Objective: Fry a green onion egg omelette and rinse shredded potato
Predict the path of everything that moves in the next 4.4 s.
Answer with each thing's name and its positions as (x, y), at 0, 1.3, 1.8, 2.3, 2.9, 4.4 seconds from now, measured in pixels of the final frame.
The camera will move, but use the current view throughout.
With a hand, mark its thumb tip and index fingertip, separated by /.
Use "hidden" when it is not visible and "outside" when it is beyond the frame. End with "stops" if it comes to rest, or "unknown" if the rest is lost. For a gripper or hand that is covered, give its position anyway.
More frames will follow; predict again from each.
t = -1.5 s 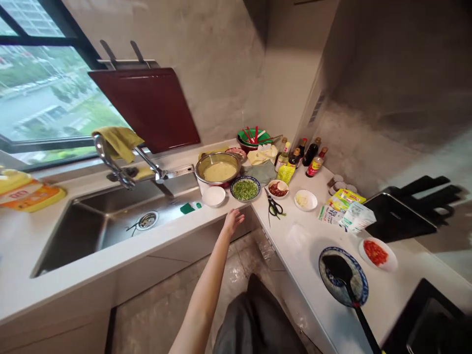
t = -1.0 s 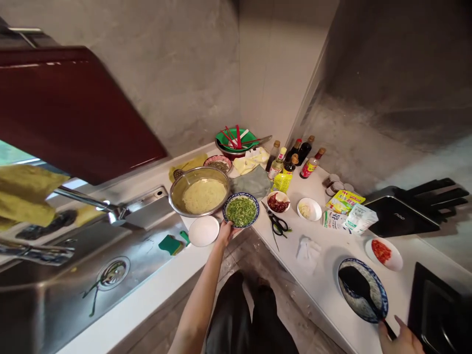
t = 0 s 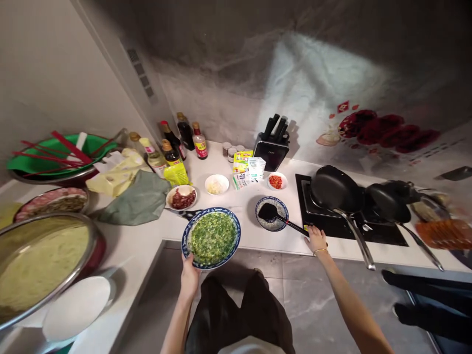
blue and white patterned dish: hidden (404, 291) (449, 281) (430, 235) (416, 200) (427, 188)
black spatula with red band: (285, 220) outside outside outside outside (439, 213)
right hand: (308, 236)/(307, 228) outside outside outside outside (456, 231)/(443, 224)

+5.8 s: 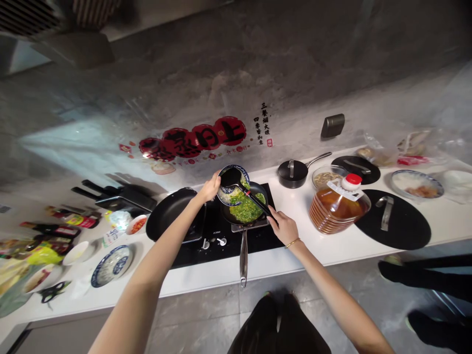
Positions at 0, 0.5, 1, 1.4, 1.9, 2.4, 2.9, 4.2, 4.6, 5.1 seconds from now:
blue and white patterned dish: (233, 185) (230, 185) (235, 181) (233, 187) (231, 187) (230, 184) (229, 183) (220, 191) (200, 207) (198, 210)
black spatula with red band: (249, 195) (249, 195) (257, 202) (263, 205) (267, 206) (250, 200) (266, 214) (263, 210) (260, 203) (255, 193)
left hand: (219, 176)/(221, 170) (216, 175)/(218, 171) (226, 183)/(225, 172) (226, 183)/(225, 171) (224, 182)/(221, 172) (222, 184)/(216, 173) (220, 185)/(215, 173) (208, 193)/(203, 184) (179, 217)/(179, 211) (176, 220)/(176, 213)
right hand: (270, 217)/(269, 205) (270, 217)/(268, 208) (277, 218)/(275, 210) (285, 222)/(283, 213) (281, 224)/(281, 215) (261, 224)/(263, 213) (280, 229)/(278, 220) (273, 225)/(273, 218) (275, 207)/(278, 214) (268, 195)/(272, 201)

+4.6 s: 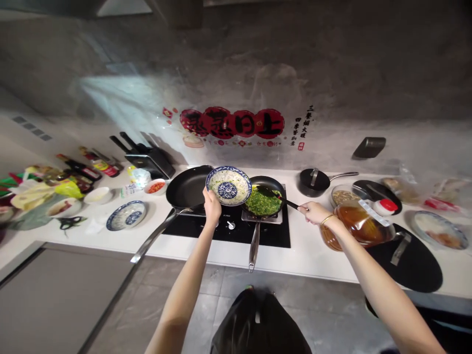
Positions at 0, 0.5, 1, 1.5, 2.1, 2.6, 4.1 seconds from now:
blue and white patterned dish: (229, 187) (226, 189) (231, 188) (230, 187) (233, 186) (248, 179) (220, 204)
black spatula with red band: (284, 201) (280, 189) (279, 192) (280, 189) (284, 196) (280, 191) (288, 206)
left hand: (210, 190)/(208, 184) (207, 192)/(205, 186) (212, 190)/(211, 185) (212, 189)/(210, 183) (217, 187)/(215, 180) (238, 177)/(236, 167) (199, 214)/(199, 207)
right hand: (298, 208)/(300, 216) (292, 195)/(295, 202) (294, 197)/(296, 204) (283, 194)/(283, 193) (300, 208)/(300, 204) (302, 222)/(301, 211) (311, 223)/(308, 220)

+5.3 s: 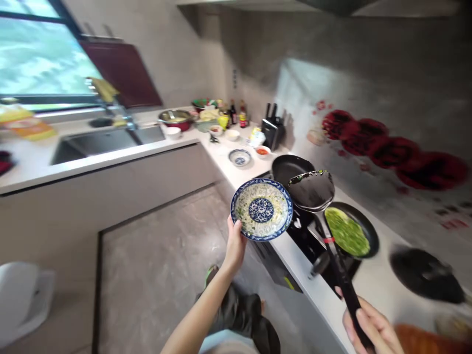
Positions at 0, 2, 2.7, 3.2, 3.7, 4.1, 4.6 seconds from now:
black spatula with red band: (330, 240) (166, 122) (248, 259) (364, 298) (402, 294) (404, 293) (394, 286)
left hand: (240, 221)/(238, 210) (141, 125)/(140, 129) (223, 199)/(232, 211) (318, 256)/(313, 269) (340, 263)/(327, 269) (334, 261)/(321, 267) (336, 264)/(329, 275)
right hand: (351, 309)/(335, 290) (139, 127)/(153, 133) (194, 263)/(210, 270) (318, 314)/(318, 314) (377, 334)/(366, 330) (378, 330)/(374, 321) (368, 318)/(363, 314)

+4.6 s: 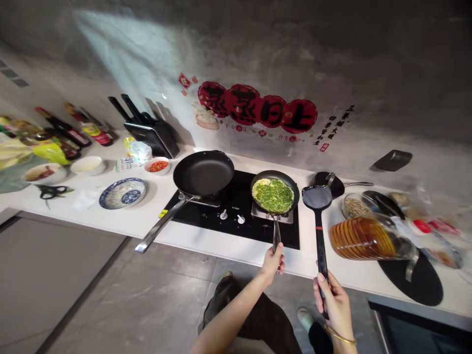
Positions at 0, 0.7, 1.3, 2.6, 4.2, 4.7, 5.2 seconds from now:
black spatula with red band: (319, 228) (320, 234) (317, 233) (316, 233) hidden hidden (282, 237)
left hand: (282, 241)/(283, 252) (244, 217)/(241, 222) (244, 217)/(241, 222) (279, 239)/(282, 249) (241, 219)/(246, 214) (242, 217)/(247, 213) (238, 224)/(242, 220)
right hand: (318, 276)/(315, 269) (317, 283)/(314, 277) (316, 282)/(313, 279) (322, 281)/(321, 274) unknown

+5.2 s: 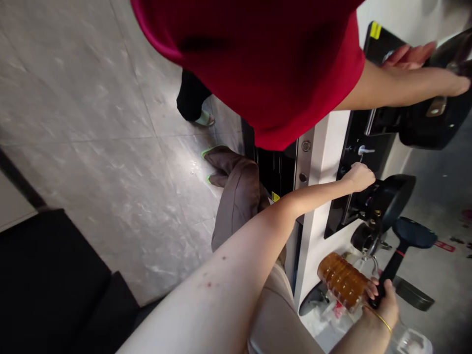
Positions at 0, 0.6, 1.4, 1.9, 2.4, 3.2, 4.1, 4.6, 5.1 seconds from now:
black spatula with red band: (400, 254) (408, 251) (417, 249) (427, 251) (436, 257) (433, 254) (430, 258) (435, 254) (429, 253)
small black frying pan: (393, 202) (393, 202) (400, 209) (407, 211) (412, 212) (404, 210) (398, 210) (408, 212) (405, 211)
left hand: (364, 178)/(364, 180) (387, 221)/(360, 228) (400, 249)/(372, 238) (411, 256)/(388, 244) (419, 256)/(400, 245) (407, 236)/(388, 230) (400, 249)/(375, 236) (408, 254)/(379, 240) (409, 249)/(378, 235)
right hand: (384, 278)/(373, 277) (388, 275)/(381, 271) (406, 271)/(405, 263) (422, 273)/(414, 262) (430, 282)/(421, 270) (430, 287)/(407, 272) (422, 285)/(400, 274) (431, 286)/(418, 273) (422, 290)/(412, 276)

